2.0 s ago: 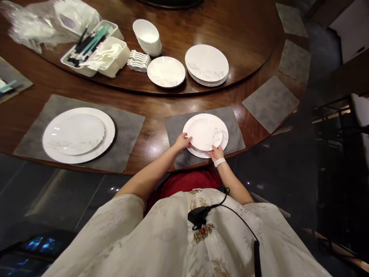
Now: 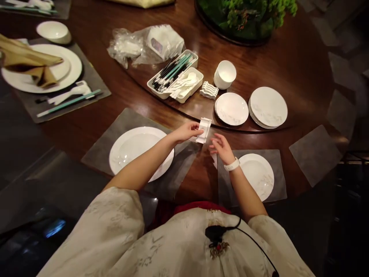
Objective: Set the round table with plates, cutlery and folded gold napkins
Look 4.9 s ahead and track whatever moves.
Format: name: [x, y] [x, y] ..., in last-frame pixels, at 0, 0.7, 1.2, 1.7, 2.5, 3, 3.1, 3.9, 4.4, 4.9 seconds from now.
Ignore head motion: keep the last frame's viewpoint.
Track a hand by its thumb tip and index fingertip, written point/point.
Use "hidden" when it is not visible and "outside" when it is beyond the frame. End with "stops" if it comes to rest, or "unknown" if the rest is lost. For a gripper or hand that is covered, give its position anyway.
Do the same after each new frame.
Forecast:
small white patterned plate: [255, 176] [255, 176] [255, 176] [255, 176] [255, 176] [255, 176] [255, 176] [250, 178] [248, 176] [251, 179]
large white dinner plate: [255, 178] [255, 178] [255, 178] [255, 178] [255, 178] [255, 178] [255, 178] [249, 178] [246, 176] [251, 180]
white chopstick rest: [204, 130] [185, 149] [186, 151] stops
white chopstick rest: [203, 133] [158, 179] [160, 188] [168, 184] [251, 187] [262, 176] [263, 174] [275, 161] stops
left hand: [205, 131]/[205, 130] [160, 173]/[161, 171] [162, 183]/[163, 180] [170, 179]/[173, 177] [246, 182]/[242, 174] [242, 183]/[233, 178] [242, 185]/[233, 180] [230, 174]/[227, 173] [225, 170]/[224, 167] [223, 171]/[220, 169]
right hand: [211, 141]/[213, 136] [193, 149]/[196, 148] [193, 155]/[194, 155] [191, 154]/[194, 155] [251, 179]/[252, 180] unknown

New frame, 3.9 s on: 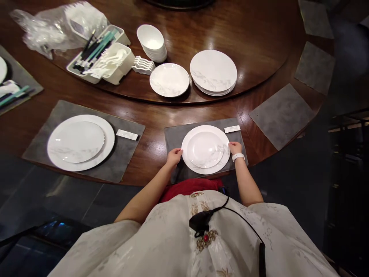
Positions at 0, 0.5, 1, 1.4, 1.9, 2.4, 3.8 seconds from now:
large wooden lazy Susan: [176, 12] [176, 12] [176, 12] [176, 12] outside stops
left hand: [185, 149]/[183, 149] [182, 146]/[182, 145] [173, 147]/[174, 146] [105, 118]/[115, 120] [102, 80]/[100, 67] [97, 62]/[103, 62] [134, 160]/[139, 158]
right hand: [229, 144]/[228, 143] [228, 145]/[228, 144] [212, 133]/[214, 127] [165, 114]/[165, 102] [169, 117]/[169, 104] [174, 117]/[173, 104] [130, 142]/[141, 137]

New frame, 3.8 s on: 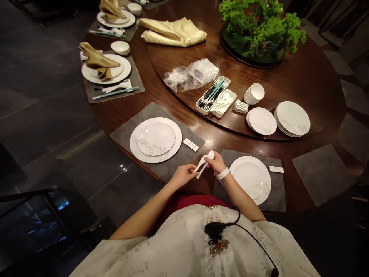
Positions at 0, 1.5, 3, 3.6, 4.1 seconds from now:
white ceramic spoon: [201, 163] [184, 152] stops
white ceramic spoon: [206, 163] [271, 177] [276, 178] stops
left hand: [199, 172]/[199, 171] [183, 159]/[179, 157] [215, 112]/[212, 107] [213, 113]/[211, 110] [226, 129]/[224, 130]
right hand: [203, 157]/[207, 154] [267, 184]/[266, 180] [250, 162]/[251, 163] [237, 151]/[236, 151] [241, 121]/[235, 125]

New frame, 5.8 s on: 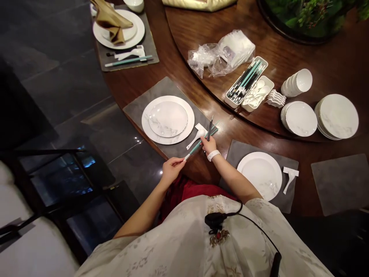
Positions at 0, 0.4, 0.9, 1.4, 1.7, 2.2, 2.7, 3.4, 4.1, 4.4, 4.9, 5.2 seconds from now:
pair of black chopsticks: [209, 131] [209, 138] [210, 146] [216, 150] [216, 150] [215, 151] [213, 151] [200, 143] [185, 139] [185, 139] [191, 138] [191, 138]
left hand: [187, 161]/[184, 160] [184, 162]/[184, 161] [181, 162]/[182, 159] [182, 162]/[182, 159] [181, 162]/[183, 160] [184, 160]/[184, 158] [200, 162]/[201, 160] [190, 157]/[190, 155] [178, 150]/[178, 146] [178, 151]/[178, 148] [222, 103]/[223, 97] [235, 99]/[237, 93]
right hand: [199, 135]/[203, 138] [200, 137]/[206, 139] [204, 146]/[207, 147] [211, 147]/[211, 149] [213, 144]/[211, 150] [210, 145]/[210, 150] [200, 153]/[204, 154] [199, 149]/[202, 153] [204, 150]/[204, 154] [204, 151]/[204, 155] [219, 151]/[217, 155] [231, 151]/[228, 155]

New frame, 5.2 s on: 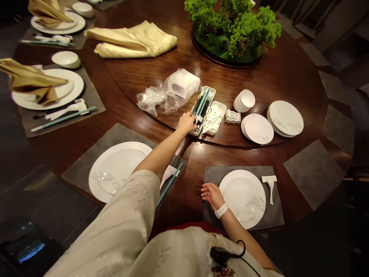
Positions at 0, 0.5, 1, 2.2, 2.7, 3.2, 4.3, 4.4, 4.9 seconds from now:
pair of teal chopsticks: hidden hidden hidden hidden hidden [242, 174] [349, 238] [327, 246] [325, 218]
pair of black chopsticks: hidden hidden hidden hidden hidden [242, 179] [342, 248] [328, 266] [319, 223]
left hand: [196, 126]/[196, 119] [196, 124]/[197, 119] [196, 123]/[198, 120] [202, 120]/[198, 116] unknown
right hand: [204, 182]/[204, 186] [203, 182]/[202, 186] [204, 184]/[203, 188] [208, 185]/[207, 187] [210, 187]/[208, 190] [228, 178]/[219, 173] [342, 228]/[328, 228] [329, 240]/[317, 238] [325, 219]/[310, 211]

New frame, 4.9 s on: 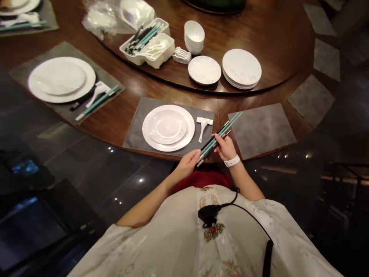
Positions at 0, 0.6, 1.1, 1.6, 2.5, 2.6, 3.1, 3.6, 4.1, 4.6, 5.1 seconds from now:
pair of teal chopsticks: [219, 138] [236, 123] [220, 141] [208, 136] [206, 135] [206, 135] [206, 134] [207, 133] [207, 134] [207, 129] [207, 129]
pair of black chopsticks: [213, 142] [221, 143] [192, 131] [197, 131] [196, 132] [196, 131] [196, 132] [195, 135] stops
left hand: [204, 153]/[203, 160] [212, 158]/[213, 159] [192, 146]/[192, 148] [195, 144]/[193, 144] [194, 148]/[192, 144] [194, 148]/[193, 144] [193, 149]/[192, 145] [202, 151]/[199, 149] [202, 154]/[201, 150] [199, 152]/[197, 149] [137, 148]/[142, 147]
right hand: [214, 134]/[213, 135] [234, 116]/[235, 122] [216, 148]/[217, 152] [203, 140]/[205, 143] [212, 123]/[214, 122] [212, 121]/[213, 120] [210, 123]/[210, 122] [212, 124]/[213, 123] [217, 127]/[217, 127] [213, 123]/[214, 123] [175, 107]/[176, 105]

